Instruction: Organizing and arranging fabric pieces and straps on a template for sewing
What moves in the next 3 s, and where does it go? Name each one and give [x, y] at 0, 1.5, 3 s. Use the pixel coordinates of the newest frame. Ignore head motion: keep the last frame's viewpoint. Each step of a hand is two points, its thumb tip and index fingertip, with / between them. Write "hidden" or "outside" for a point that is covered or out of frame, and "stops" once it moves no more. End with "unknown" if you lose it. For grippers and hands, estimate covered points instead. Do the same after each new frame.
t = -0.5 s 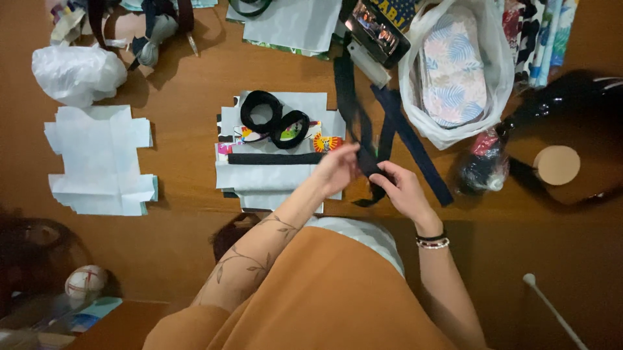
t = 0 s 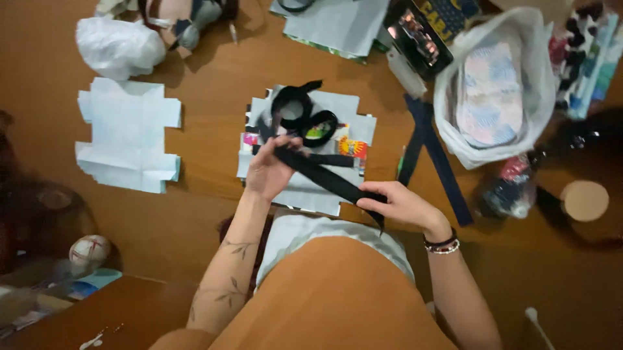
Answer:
long black strap: [316, 173] [301, 161] [301, 160]
left hand: [274, 138]/[278, 140] [232, 120]/[214, 114] [318, 203]/[313, 173]
right hand: [363, 203]/[355, 195] [380, 169]/[385, 163] [337, 186]/[336, 162]

